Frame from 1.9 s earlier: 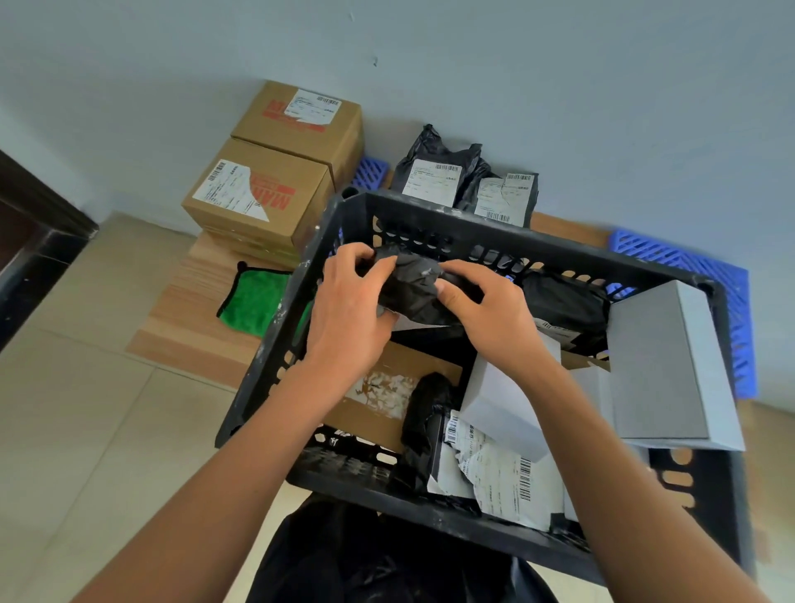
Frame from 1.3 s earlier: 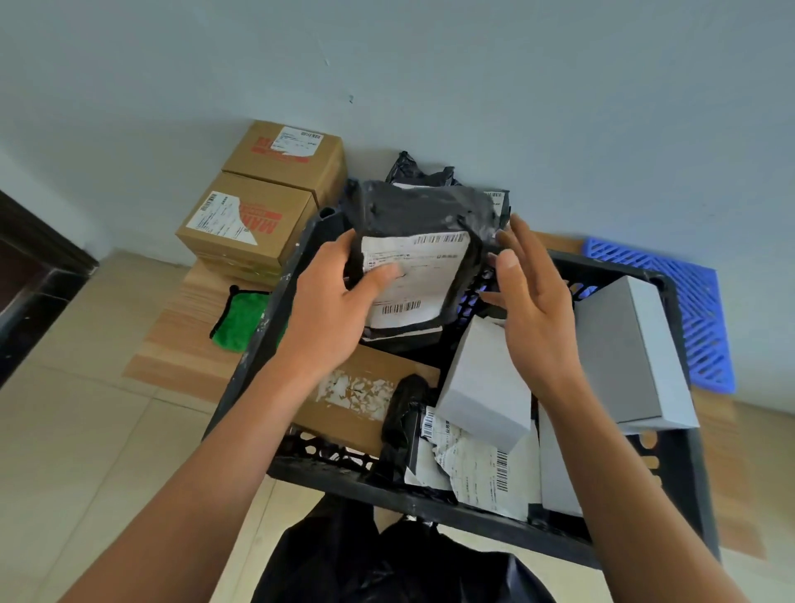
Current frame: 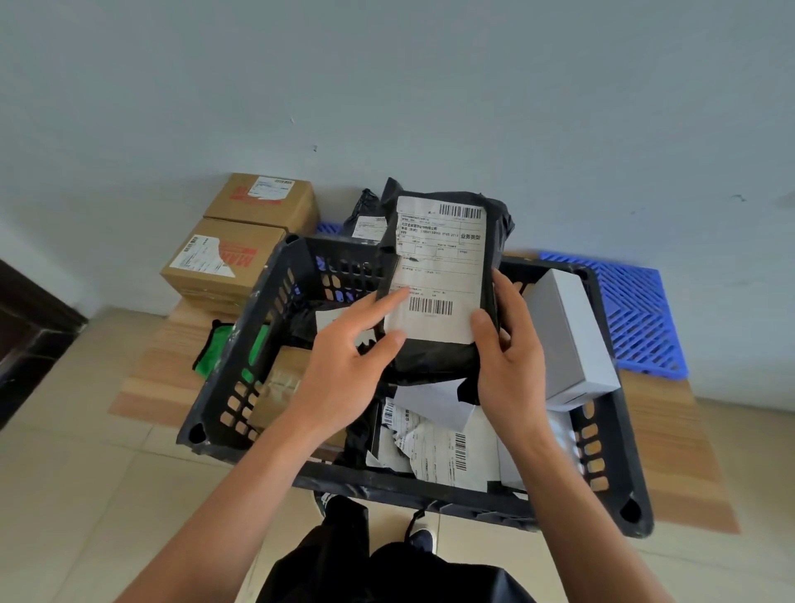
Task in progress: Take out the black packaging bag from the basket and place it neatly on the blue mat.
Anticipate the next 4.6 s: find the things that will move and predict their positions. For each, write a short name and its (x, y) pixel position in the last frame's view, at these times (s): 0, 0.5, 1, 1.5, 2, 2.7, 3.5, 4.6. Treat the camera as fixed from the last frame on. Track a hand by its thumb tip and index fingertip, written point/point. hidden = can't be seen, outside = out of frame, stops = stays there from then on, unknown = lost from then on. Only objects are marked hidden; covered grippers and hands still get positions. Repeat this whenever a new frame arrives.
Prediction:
black mailer bag with white label: (441, 280) (435, 247) (443, 145) (430, 173) (430, 223) (432, 237) (430, 224) (430, 224)
left hand: (397, 332)/(406, 282) (398, 299)/(405, 250) (410, 186)/(419, 150) (398, 190)/(416, 173) (403, 250)/(424, 230) (409, 261)/(421, 240) (421, 196)/(425, 190) (446, 314)/(441, 289)
right hand: (481, 313)/(494, 272) (463, 291)/(481, 238) (463, 179)/(461, 153) (452, 193)/(445, 175) (454, 236)/(442, 223) (450, 254)/(438, 239) (447, 200)/(443, 191) (486, 319)/(507, 291)

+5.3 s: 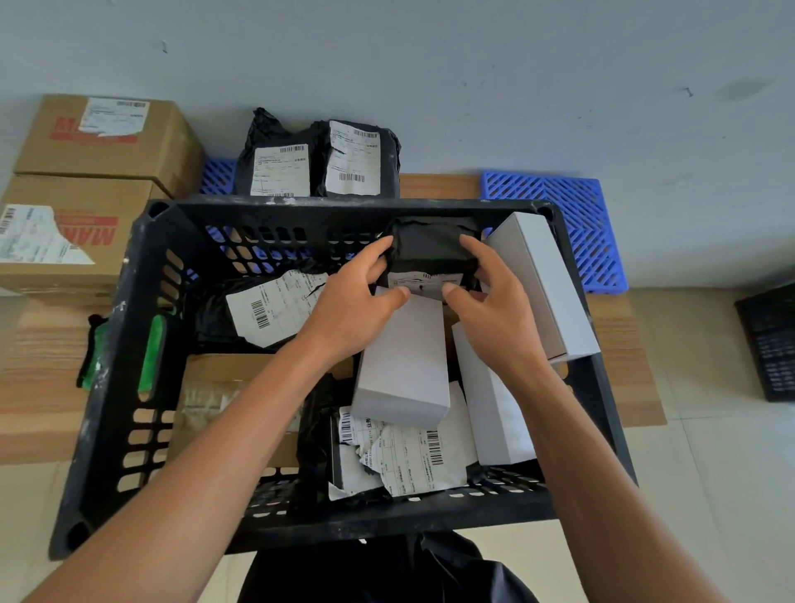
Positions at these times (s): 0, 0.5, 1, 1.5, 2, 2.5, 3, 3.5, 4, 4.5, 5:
boxy black mailer bag with white label: (431, 256) (438, 256) (463, 265) (431, 325) (284, 464) (303, 537) (424, 365) (405, 286) (323, 123) (266, 63) (275, 145)
left hand: (403, 290)/(387, 235) (404, 299)/(387, 232) (398, 334)/(394, 259) (337, 440)/(312, 342) outside/(74, 531) outside/(28, 574) (360, 437)/(311, 327) (348, 315)/(331, 235) (264, 140)/(273, 69) (227, 69)/(224, 17) (251, 166)/(249, 122)
right hand: (451, 285)/(465, 234) (462, 305)/(488, 241) (492, 331)/(555, 244) (471, 386)/(565, 277) (316, 570)/(370, 433) (352, 574)/(438, 488) (488, 324)/(508, 257) (466, 289)/(464, 221) (384, 137)/(382, 68) (305, 67)/(302, 17) (299, 150)/(297, 108)

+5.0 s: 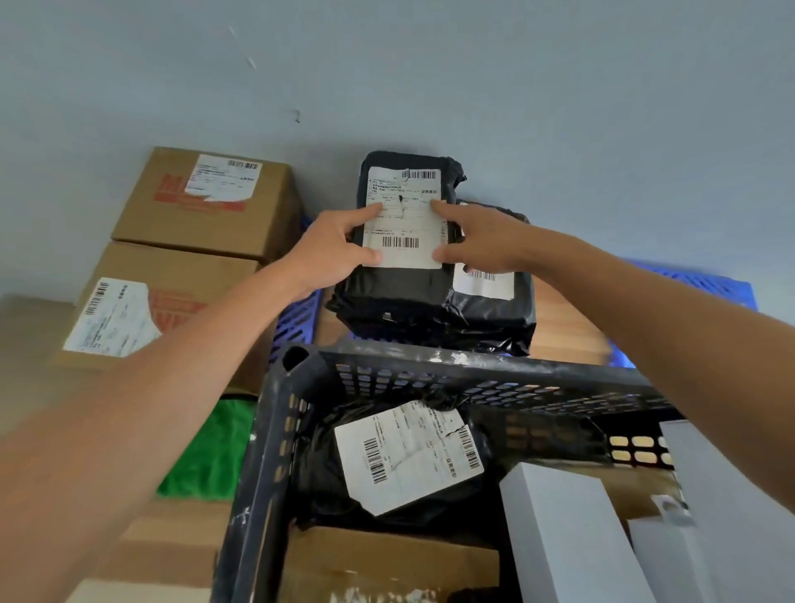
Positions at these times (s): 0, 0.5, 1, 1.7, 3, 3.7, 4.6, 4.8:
boxy black mailer bag with white label: (401, 234) (400, 243) (399, 241) (409, 251) stops
black mailer bag with torn label: (401, 460) (401, 460) (401, 460) (401, 460) (401, 466) (397, 486) outside outside
left hand: (377, 263)/(379, 208) (378, 266)/(379, 216) (376, 249)/(381, 217) (498, 522)/(507, 465) (446, 550)/(424, 495) (441, 569)/(414, 499) outside outside
right hand: (437, 250)/(436, 196) (430, 267)/(428, 211) (438, 237)/(427, 200) (562, 484)/(532, 442) (461, 443)/(477, 448) (444, 482)/(456, 434) outside outside

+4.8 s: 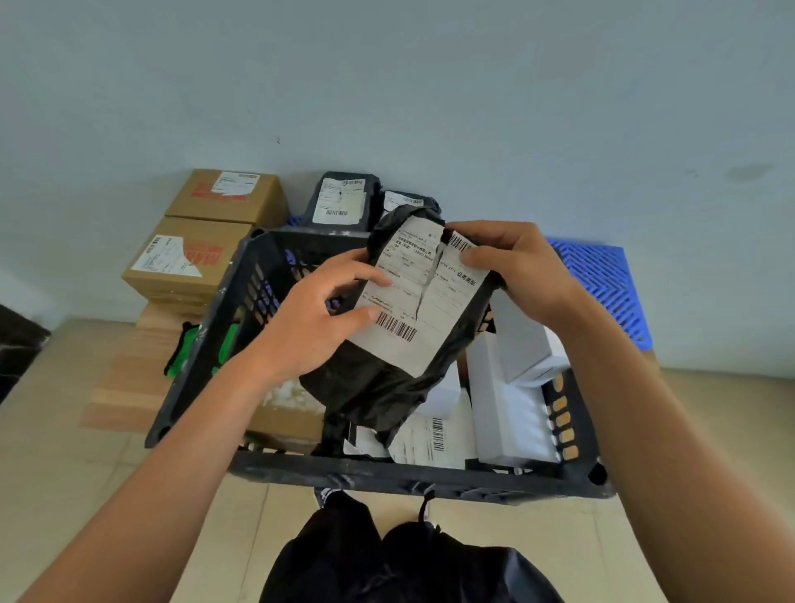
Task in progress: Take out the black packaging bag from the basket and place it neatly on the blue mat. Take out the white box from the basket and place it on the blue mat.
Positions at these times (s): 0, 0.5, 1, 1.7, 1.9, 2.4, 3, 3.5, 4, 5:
black mailer bag with torn label: (406, 313) (425, 295) (409, 254) (404, 151) (397, 159) (406, 212) (405, 222) (413, 214) stops
white rectangular box: (530, 338) (530, 338) (530, 338) (530, 338) (530, 338) (530, 338) (530, 338) (530, 338) (528, 320) (509, 303)
left hand: (376, 307)/(389, 282) (391, 302)/(409, 261) (381, 251)/(385, 217) (381, 165)/(388, 140) (375, 164)/(381, 149) (389, 215)/(394, 202) (382, 237)/(391, 217) (394, 198)/(399, 180) (460, 268)/(470, 250) (500, 306)/(507, 293)
right hand: (463, 258)/(441, 232) (487, 234)/(508, 191) (444, 270)/(451, 234) (431, 151)/(434, 131) (422, 157)/(422, 139) (423, 219)/(420, 198) (412, 239)/(413, 212) (414, 209)/(418, 193) (497, 272)/(498, 243) (510, 351)/(549, 274)

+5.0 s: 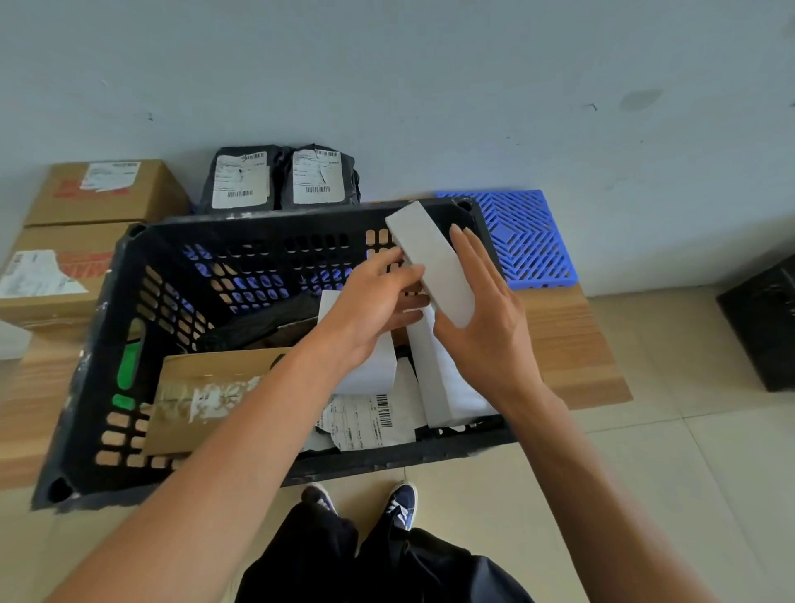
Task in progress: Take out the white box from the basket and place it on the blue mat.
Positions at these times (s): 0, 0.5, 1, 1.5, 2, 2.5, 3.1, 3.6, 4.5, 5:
white rectangular box: (434, 264) (359, 300) (420, 328) (737, 344) outside (748, 297) (610, 237) (502, 235) (486, 239) (489, 243)
left hand: (421, 268)/(428, 253) (351, 305)/(332, 274) (390, 336)/(379, 295) (703, 331)/(687, 295) outside (715, 310)/(716, 274) (590, 249)/(579, 230) (486, 259)/(472, 242) (470, 257)/(456, 253) (516, 268)/(500, 261)
right hand: (439, 313)/(463, 226) (410, 374)/(414, 276) (467, 404)/(486, 345) (790, 417)/outside outside (769, 335)/(780, 296) (636, 272)/(623, 241) (524, 259)/(513, 236) (503, 267)/(495, 246) (556, 268)/(544, 253)

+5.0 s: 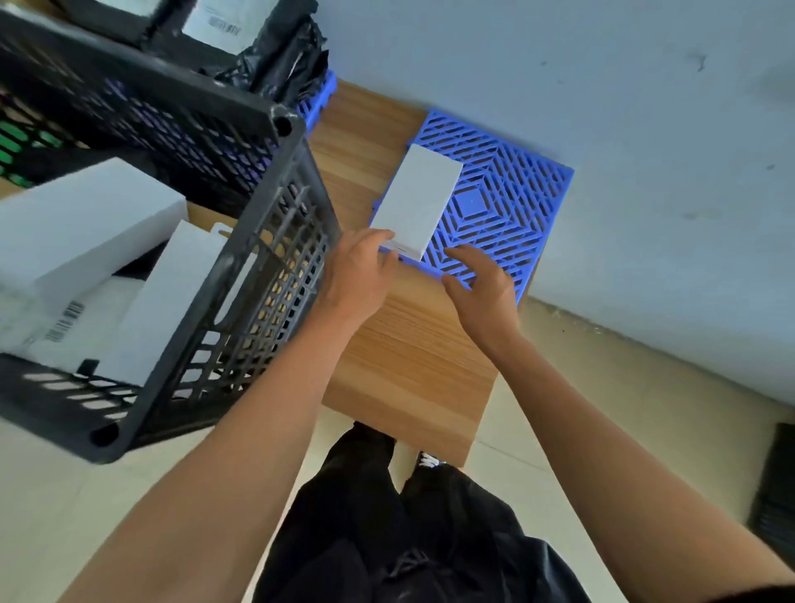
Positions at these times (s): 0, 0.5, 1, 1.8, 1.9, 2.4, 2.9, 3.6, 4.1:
white rectangular box: (84, 230) (84, 230) (84, 230) (84, 230) (84, 230) (88, 227) (101, 226) outside (389, 350)
left hand: (392, 250)/(388, 231) (391, 340)/(384, 305) (180, 389)/(176, 339) outside outside (35, 172)/(35, 132) (36, 186)/(63, 146) outside (323, 332)/(371, 237)
right hand: (448, 277)/(451, 251) (445, 331)/(443, 291) (277, 360)/(250, 310) (7, 266)/(30, 193) (24, 244)/(54, 176) (58, 227)/(86, 187) (52, 226)/(128, 190) outside (363, 453)/(472, 380)

